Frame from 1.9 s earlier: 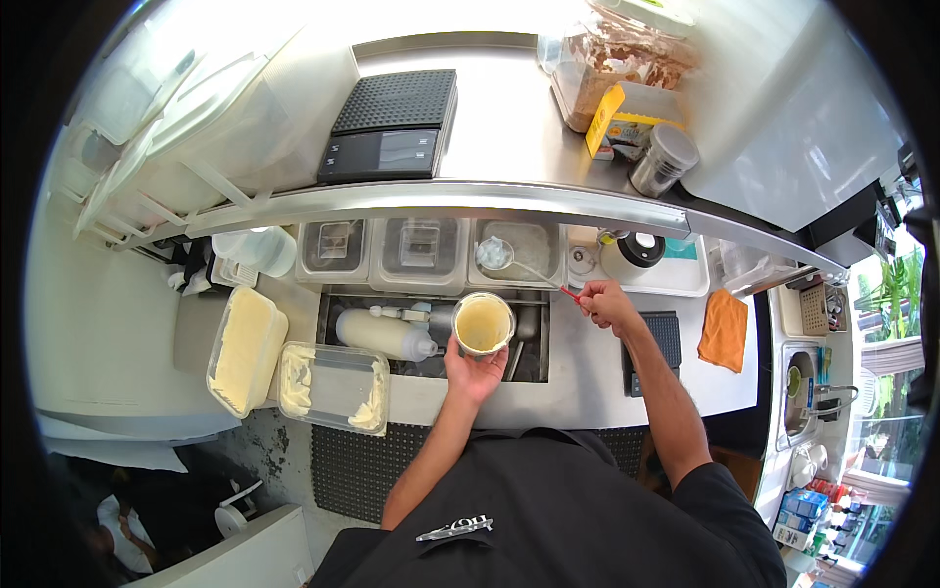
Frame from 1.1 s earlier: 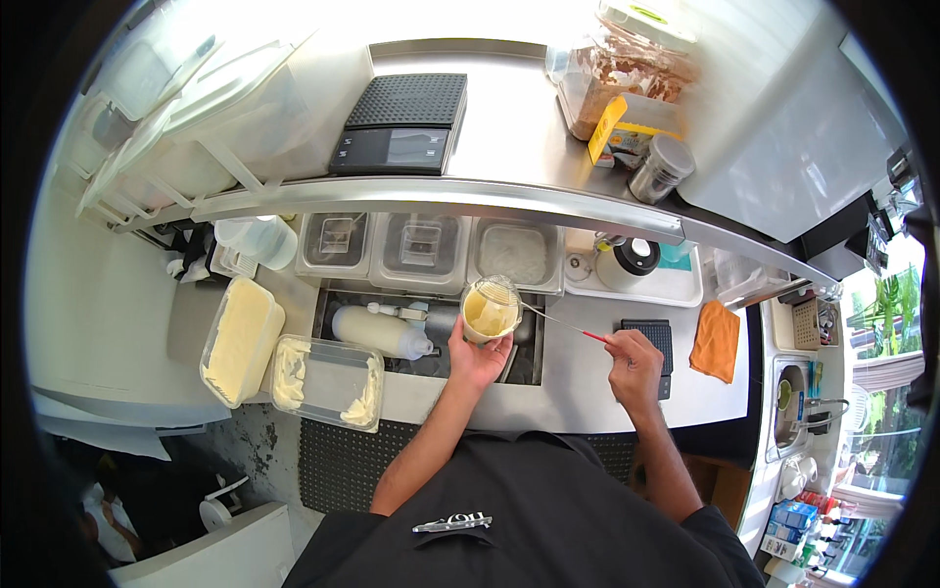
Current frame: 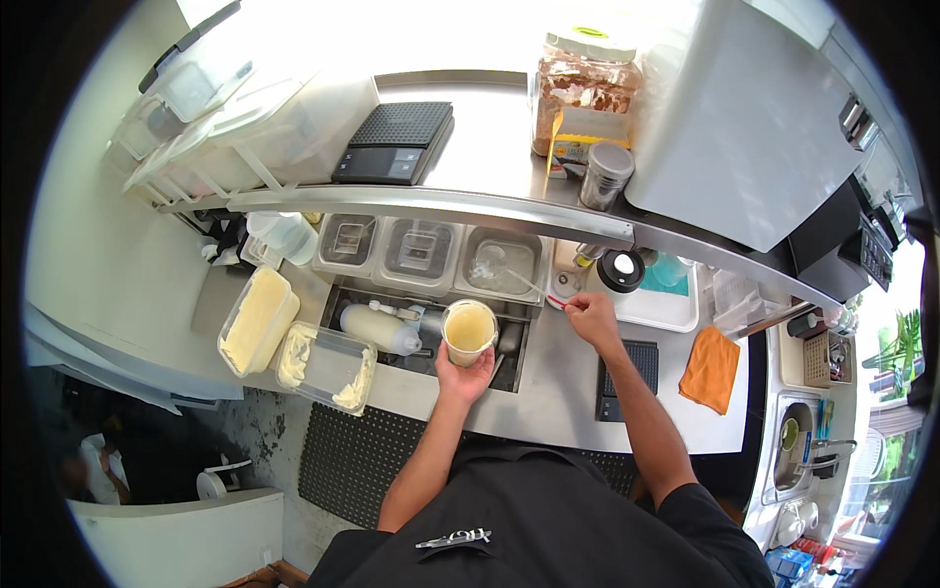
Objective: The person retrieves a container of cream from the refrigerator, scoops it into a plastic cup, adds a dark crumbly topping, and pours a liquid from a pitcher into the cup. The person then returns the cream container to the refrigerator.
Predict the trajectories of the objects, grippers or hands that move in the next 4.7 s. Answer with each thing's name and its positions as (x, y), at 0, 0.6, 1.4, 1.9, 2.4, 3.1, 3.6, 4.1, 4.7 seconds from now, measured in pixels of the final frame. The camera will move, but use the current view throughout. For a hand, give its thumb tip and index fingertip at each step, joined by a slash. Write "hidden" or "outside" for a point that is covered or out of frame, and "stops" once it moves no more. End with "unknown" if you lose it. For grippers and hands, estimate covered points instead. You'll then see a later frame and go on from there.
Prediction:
clear plastic cup lined with cream: (468, 332) (473, 319) (355, 438) (260, 433) (186, 392) (213, 298) stops
red-handled strainer spoon: (526, 282) (541, 310) (532, 310) stops
clear square pan lid: (417, 251) (417, 251) (416, 248) (508, 254) (488, 261) stops
rectangular tub of cream: (258, 320) (258, 320) (258, 320) (258, 320) (258, 320) (258, 320) (261, 325) (260, 334) (266, 338)
clear cream-smeared tub lid: (326, 367) (326, 367) (326, 367) (326, 367) (326, 367) (329, 371) (183, 313) (224, 333) (240, 331)
left hand: (444, 339)/(471, 332) (451, 328)/(474, 318) (350, 430)/(373, 417) (264, 434)/(291, 419) (188, 394)/(211, 381) (228, 333)/(235, 336) (250, 380)/(262, 368) (238, 388)/(259, 377) (248, 384)/(261, 377)
right hand: (568, 307)/(567, 305) (589, 332)/(585, 325) (452, 265)/(445, 254) (523, 264)/(518, 251) (412, 369)/(421, 370) (415, 371)/(421, 368) (238, 345)/(247, 335) (220, 369)/(218, 359) (265, 312)/(273, 306)

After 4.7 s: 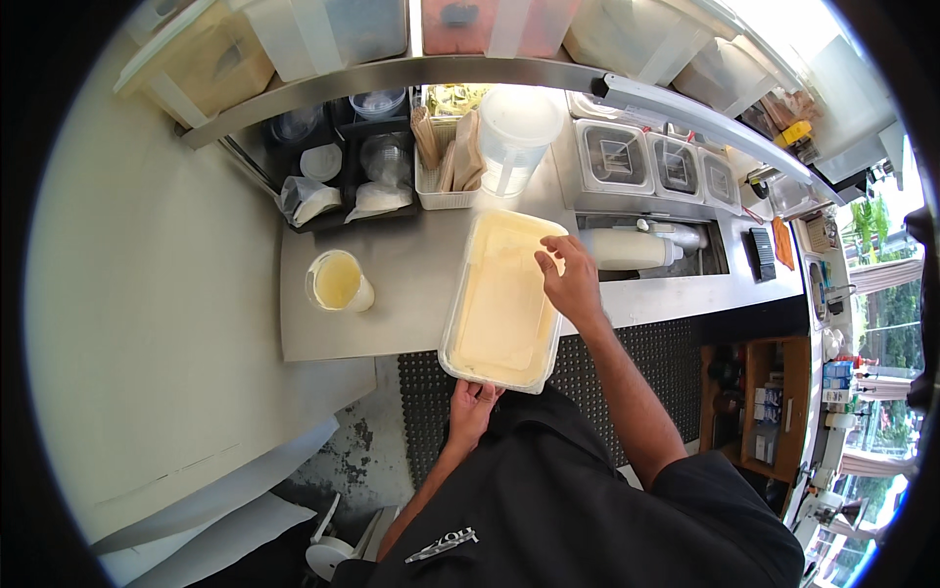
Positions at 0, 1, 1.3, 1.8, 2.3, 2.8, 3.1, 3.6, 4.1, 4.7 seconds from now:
rectangular tub of cream: (505, 301) (476, 271) (482, 264) stops
clear cream-smeared tub lid: (505, 300) (477, 268) (481, 260) stops
plastic bin of dark cookie crumbs: (326, 32) (326, 32) (326, 32) (326, 32) (317, 24) (300, 34) (237, 332) (464, 302) (507, 245) (507, 245)
white bin lid panel: hidden outside outside outside outside outside (239, 259) (493, 283) (524, 224) (250, 368)
small lidded bin of pale powder: hidden hidden hidden hidden hidden hidden outside (320, 7) stops
left hand: (487, 381)/(484, 364) (403, 308)/(389, 297) (452, 281)/(420, 250) (447, 210)/(428, 178) (274, 6)/(236, 36) (276, 52)/(278, 73) (215, 509)/(200, 468) (385, 340)/(376, 342) (487, 291)/(444, 236) (269, 417)/(252, 416)
right hand: (532, 258)/(538, 246) (528, 232)/(538, 201) (671, 226)/(597, 189) (665, 268)/(668, 283) (639, 91)/(630, 109) unknown

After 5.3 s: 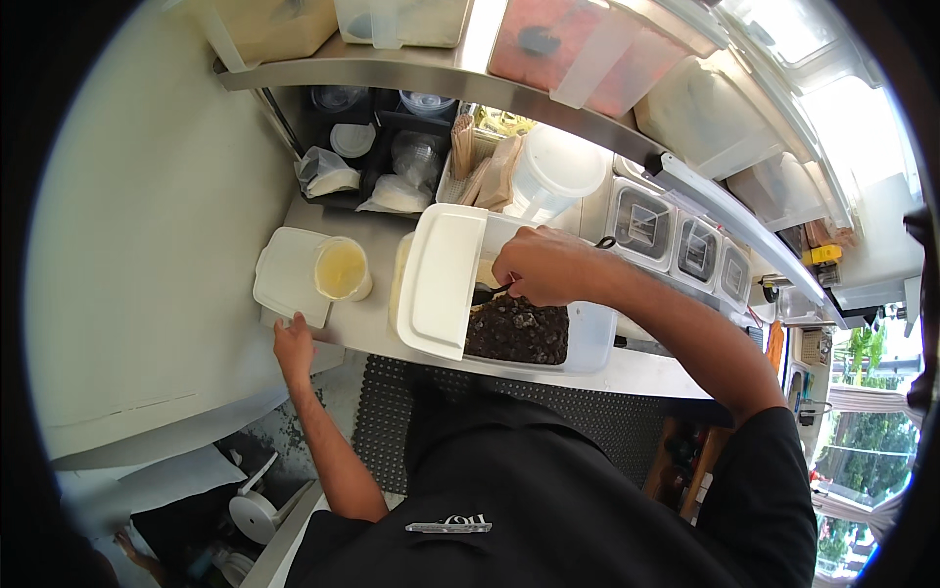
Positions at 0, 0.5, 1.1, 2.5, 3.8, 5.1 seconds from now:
clear plastic cup lined with cream: (342, 270) (342, 270) (342, 270) (529, 425) (511, 427) (506, 422)
black long-handled scoop: (536, 273) (577, 287) (566, 288) (604, 366) (585, 389) (584, 385)
left hand: (298, 322)/(282, 317) (497, 368)/(487, 366) (341, 305)/(286, 289) (527, 447)/(515, 365) (497, 458)/(522, 380) (498, 467)/(519, 378)
right hand: (522, 291)/(523, 290) (567, 309)/(569, 308) (556, 321)/(548, 317) (606, 365)/(601, 356) (590, 389)/(586, 381) (602, 381)/(588, 373)

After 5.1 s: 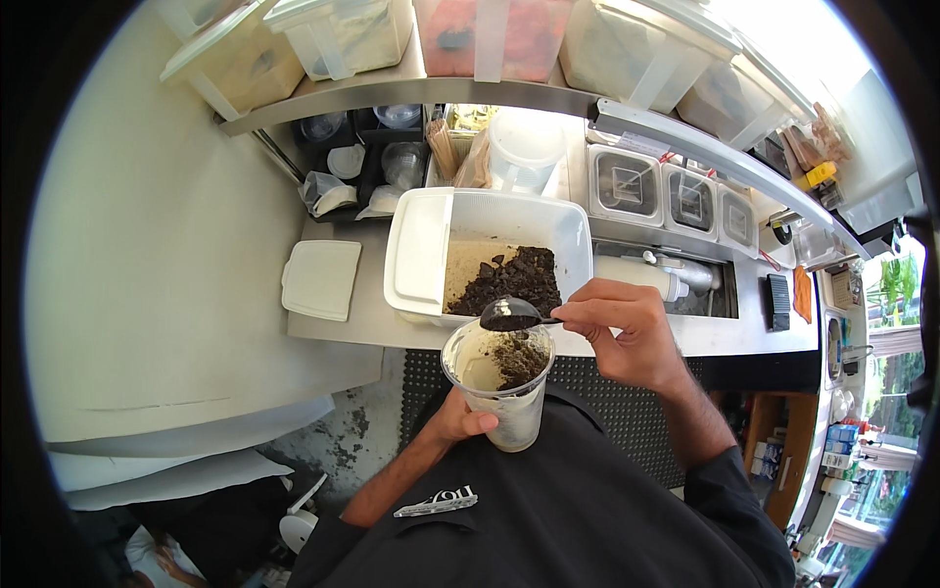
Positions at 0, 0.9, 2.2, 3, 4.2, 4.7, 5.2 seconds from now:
clear plastic cup lined with cream: (502, 381) (504, 377) (379, 377) (365, 241) stops
white bin lid panel: (320, 279) (320, 279) (320, 279) (321, 281) (517, 232) (521, 248) (521, 253)
black long-handled scoop: (552, 319) (554, 314) (543, 264) (477, 244) hidden hidden hidden
left hand: (493, 421)/(514, 340) (474, 418)/(519, 345) (364, 348)/(398, 330) (324, 273)/(300, 250) (496, 318)/(512, 274) (522, 331)/(541, 296) (525, 329)/(540, 292)
right hand: (581, 320)/(559, 310) (592, 328)/(561, 314) (549, 268)/(540, 265) (572, 245)/(582, 282) (552, 230)/(563, 189) (561, 247)/(576, 203) (530, 255)/(522, 197)

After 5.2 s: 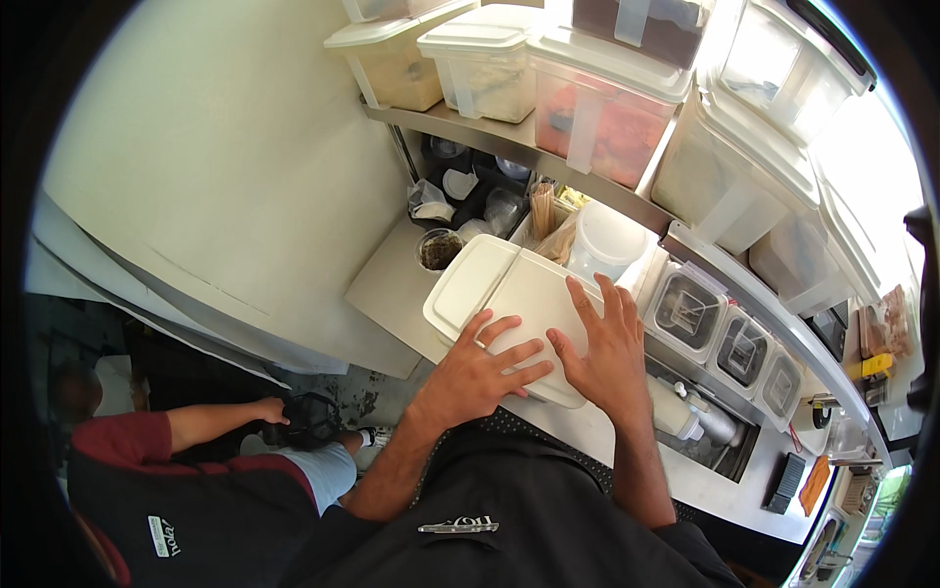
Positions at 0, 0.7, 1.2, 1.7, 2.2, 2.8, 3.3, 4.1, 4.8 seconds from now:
rectangular tub of cream: (494, 319) (494, 319) (494, 319) (494, 319) (494, 319) (494, 319) (520, 329) (369, 412) (261, 418)
clear cream-smeared tub lid: (494, 317) (494, 317) (494, 317) (494, 317) (494, 317) (494, 317) (519, 328) (367, 411) (259, 418)
plastic bin of dark cookie crumbs: (517, 320) (523, 321) (324, 168) (288, 174) (396, 93) (453, 84) (453, 84) hidden hidden
white bin lid panel: (543, 326) (543, 323) (307, 113) (272, 121) (377, 41) (417, 44) (417, 44) hidden hidden
small lidded bin of pale powder: (483, 66) (483, 66) (483, 66) (492, 36) outside (443, 9) (443, 9) hidden hidden
white fabric curtain: (147, 323) (147, 323) (147, 323) (147, 323) (147, 323) (147, 323) (147, 323) (147, 323) (132, 263)
left hand: (524, 393)/(551, 368) (437, 278)/(468, 278) (154, 347)/(159, 285) (212, 284)/(225, 235) (376, 95)/(385, 103) (409, 279)/(408, 268) (456, 328)/(459, 326) (355, 440)/(357, 427) (259, 442)/(261, 434)
right hand: (558, 333)/(574, 281) (547, 347)/(567, 305) (510, 345)/(504, 322) (450, 54)/(456, 45) outside (476, 30)/outside (577, 350)/(580, 339) (400, 345)/(396, 330) (169, 305)/(170, 304)

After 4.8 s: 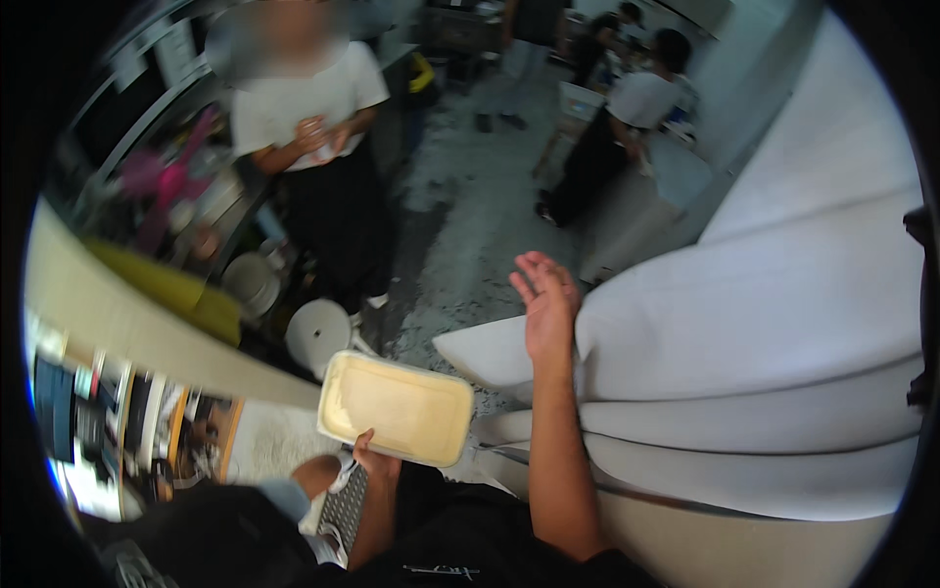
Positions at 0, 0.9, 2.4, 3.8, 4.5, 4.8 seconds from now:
rectangular tub of cream: (397, 409) (536, 180) (694, 169) (838, 221) stops
clear cream-smeared tub lid: (397, 407) (538, 179) (698, 162) (845, 214) stops
glass refrigerator door: hidden (790, 369) (743, 352) stops
shallow white plastic container: hidden (840, 198) (840, 198) (873, 234) (865, 233) (865, 233)
large dark squeeze bottle: hidden hidden (877, 228) (877, 228) (896, 377) (912, 364)
left hand: (368, 433)/(373, 409) (512, 152)/(524, 162) (787, 145)/(798, 149) (857, 226)/(886, 247) (813, 238)/(830, 239) (801, 229)/(817, 229)
right hand: (543, 269)/(541, 261) (663, 256)/(671, 254) (638, 137)/(641, 114) (818, 201)/(837, 180) (879, 380)/(908, 419) unknown

